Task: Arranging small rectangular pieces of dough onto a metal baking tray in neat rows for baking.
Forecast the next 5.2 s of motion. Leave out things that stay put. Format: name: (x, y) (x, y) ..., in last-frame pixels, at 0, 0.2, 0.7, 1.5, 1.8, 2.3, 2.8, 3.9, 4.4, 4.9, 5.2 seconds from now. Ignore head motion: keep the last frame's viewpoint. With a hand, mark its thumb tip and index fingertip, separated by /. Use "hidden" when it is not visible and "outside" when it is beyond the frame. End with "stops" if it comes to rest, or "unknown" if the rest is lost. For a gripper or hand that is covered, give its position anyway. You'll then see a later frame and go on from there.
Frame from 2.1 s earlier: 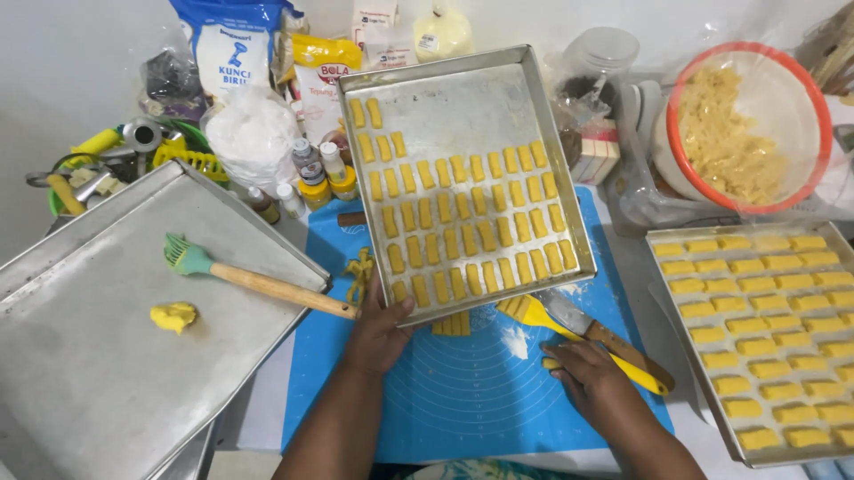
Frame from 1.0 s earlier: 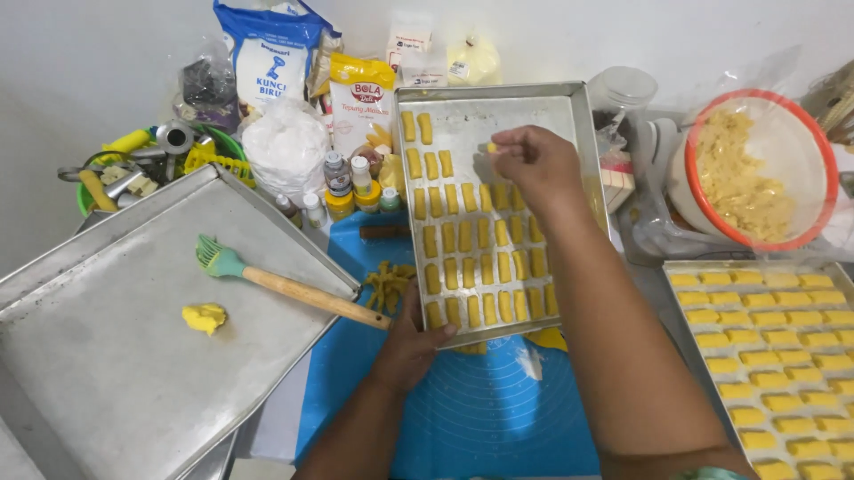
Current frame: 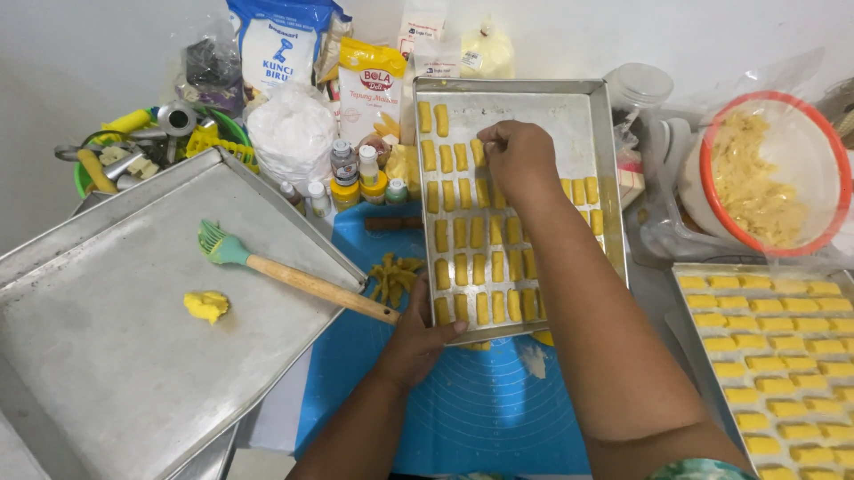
small metal baking tray: (520, 207) (519, 207) (510, 202) (487, 194) (488, 193) (489, 196) (490, 197) (493, 198) (494, 198) stops
rectangular dough piece: (478, 152) (476, 154) (470, 154) (446, 151) (447, 151) (448, 152) (450, 154) (455, 155) stops
rectangular dough piece: (543, 327) (543, 327) (543, 327) (543, 327) (541, 327) (542, 332) (567, 385) (566, 374) stops
left hand: (481, 326)/(457, 263) (479, 325)/(455, 265) (473, 318)/(449, 258) (456, 309)/(422, 248) (457, 309)/(425, 247) (460, 310)/(430, 250) (459, 309)/(431, 252) (455, 313)/(435, 257) stops
right hand: (494, 146)/(483, 141) (492, 149)/(482, 143) (519, 144)/(507, 132) (541, 343)/(552, 309) (538, 341)/(549, 312) (540, 342)/(546, 322) (577, 383)/(566, 370) (562, 385)/(574, 341) (565, 370)/(573, 334) (574, 378)/(571, 351) (567, 396)/(551, 358)

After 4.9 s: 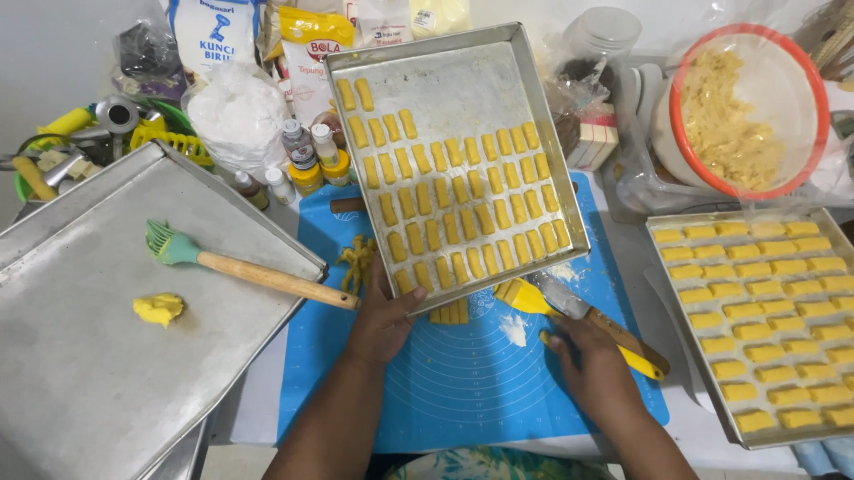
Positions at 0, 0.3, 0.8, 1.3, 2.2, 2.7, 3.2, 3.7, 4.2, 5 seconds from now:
rectangular dough piece: (546, 339) (545, 338) (543, 338) (544, 338) (481, 116) (441, 109) (443, 118) (443, 120) (413, 111) (412, 113)
left hand: (425, 290)/(404, 234) (425, 290)/(405, 236) (426, 291)/(403, 233) (428, 291)/(405, 234) (447, 299)/(416, 235) (433, 298)/(415, 239) (433, 299)/(412, 238) (433, 301)/(414, 240) (430, 289)/(391, 225) (426, 283)/(388, 224)
right hand: (555, 343)/(551, 316) (550, 361)/(532, 325) (548, 346)/(542, 315) (548, 341)/(547, 328) (481, 127)/(488, 112) (447, 112)/(450, 113) (465, 115)/(450, 118) (465, 115)/(449, 109) (551, 255)/(541, 243) (507, 306)/(519, 277)

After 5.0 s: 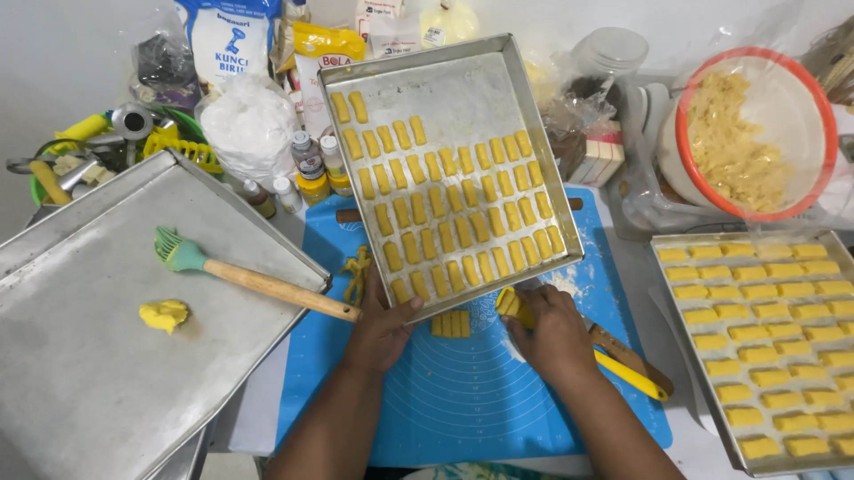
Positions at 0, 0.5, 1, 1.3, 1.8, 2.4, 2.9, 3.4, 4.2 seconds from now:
rectangular dough piece: (514, 305) (513, 306) (521, 310) (517, 311) (544, 358) (555, 363) (559, 367) (560, 367) (556, 358)
right hand: (509, 322)/(521, 293) (503, 319)/(515, 293) (529, 302)/(519, 294) (516, 317)/(509, 306) (546, 368)/(538, 355) (549, 377)/(550, 342) (544, 376)/(555, 343) (557, 382)/(563, 346) (560, 366)/(551, 344)

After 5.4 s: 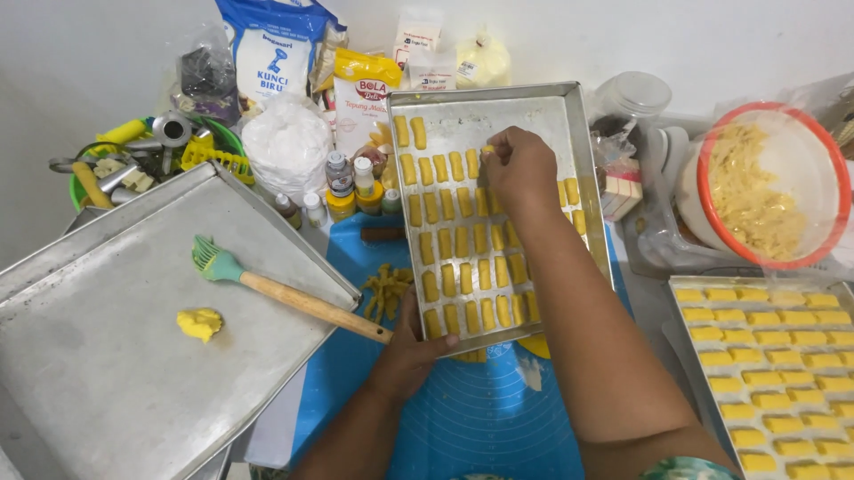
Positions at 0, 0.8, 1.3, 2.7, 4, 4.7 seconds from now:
small metal baking tray: (498, 216) (498, 215) (481, 206) stops
rectangular dough piece: (456, 165) (455, 165) (437, 161) stops
rectangular dough piece: (472, 163) (471, 162) (453, 158) stops
rectangular dough piece: (488, 151) (487, 161) (470, 155) stops
left hand: (457, 337)/(438, 277) (455, 337)/(435, 275) (457, 328)/(420, 265) stops
right hand: (491, 154)/(491, 150) (508, 158)/(496, 152) (571, 314)/(567, 305) (533, 347)/(521, 333) (542, 335)/(540, 320) (530, 333)/(535, 315)

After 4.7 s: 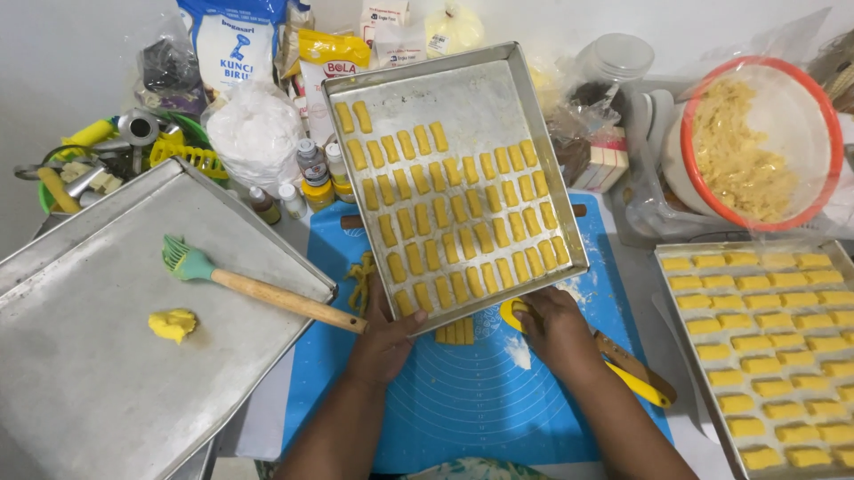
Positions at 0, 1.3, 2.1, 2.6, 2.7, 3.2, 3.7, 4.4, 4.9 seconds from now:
small metal baking tray: (454, 187) (466, 196) (469, 198) (467, 199) (463, 199) (436, 177) stops
yellow plastic spatula: (618, 373) (618, 373) (618, 373) (618, 373) (618, 373) (618, 373) (618, 373) (558, 346) (534, 331)
rectangular dough piece: (407, 144) (419, 145) (420, 145) (418, 145) (415, 145) (385, 140) stops
rectangular dough piece: (423, 140) (436, 140) (437, 142) (435, 141) (433, 141) (402, 133) stops
rectangular dough piece: (439, 136) (453, 137) (454, 138) (453, 138) (450, 138) (419, 128) stops
rectangular dough piece: (519, 307) (498, 161) (471, 129) (471, 135) (465, 134) (437, 124) stops
left hand: (433, 310)/(398, 246) (433, 321)/(411, 261) (431, 320)/(408, 261) (430, 322)/(409, 262) (428, 321)/(409, 261) (422, 308)/(382, 250) stops
right hand: (515, 313)/(519, 295) (500, 167)/(499, 154) (470, 133)/(476, 128) (492, 133)/(474, 135) (488, 128)/(483, 124) (502, 341)/(482, 343) (561, 335)/(548, 317) (565, 352)/(545, 323) (521, 328)/(509, 314)

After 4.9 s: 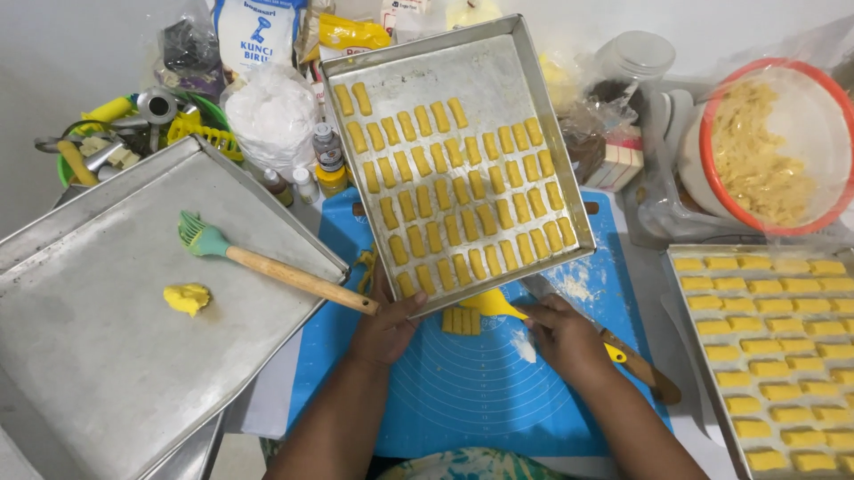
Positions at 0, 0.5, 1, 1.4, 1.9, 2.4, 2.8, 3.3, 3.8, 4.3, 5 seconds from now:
small metal baking tray: (455, 165) (455, 166) (457, 165) (455, 168) (455, 168) (454, 167) (455, 168) (455, 169) (475, 181) stops
yellow plastic spatula: (540, 321) (534, 320) (539, 342) (573, 298) (563, 290) stops
rectangular dough piece: (407, 125) (407, 125) (408, 125) (409, 127) (410, 128) (409, 127) (408, 128) (408, 126) (432, 131) stops
rectangular dough piece: (423, 120) (423, 120) (424, 120) (425, 122) (426, 123) (425, 122) (426, 122) (424, 121) (449, 127) stops
rectangular dough piece: (440, 116) (441, 116) (441, 117) (443, 119) (443, 120) (442, 118) (442, 119) (441, 118) (466, 124) stops
rectangular dough piece: (458, 113) (458, 114) (459, 113) (459, 115) (461, 116) (458, 114) (460, 115) (459, 114) (484, 122) stops
rectangular dough piece: (475, 321) (475, 322) (485, 340) (526, 304) (527, 303) (528, 308) (532, 310) (547, 312) (538, 132) (508, 122) (503, 123)
row of three rectangular dough pieces: (458, 320) (457, 320) (465, 338) (507, 306) (511, 312) stops
left hand: (428, 296)/(394, 232) (430, 296)/(396, 233) (431, 293)/(397, 229) (427, 294)/(394, 235) (428, 294)/(395, 233) (429, 294)/(394, 233) (429, 293)/(397, 232) (430, 293)/(397, 231) (434, 302)/(416, 236) stops
right hand: (528, 318)/(516, 304) (516, 317)/(501, 306) (524, 343)/(506, 334) (561, 307)/(544, 291) (527, 319)/(519, 282) (528, 326)/(526, 291) (531, 318)/(535, 310) (550, 313)/(543, 292) (537, 130)/(538, 112) (509, 117)/(507, 111) (520, 115)/(505, 112)

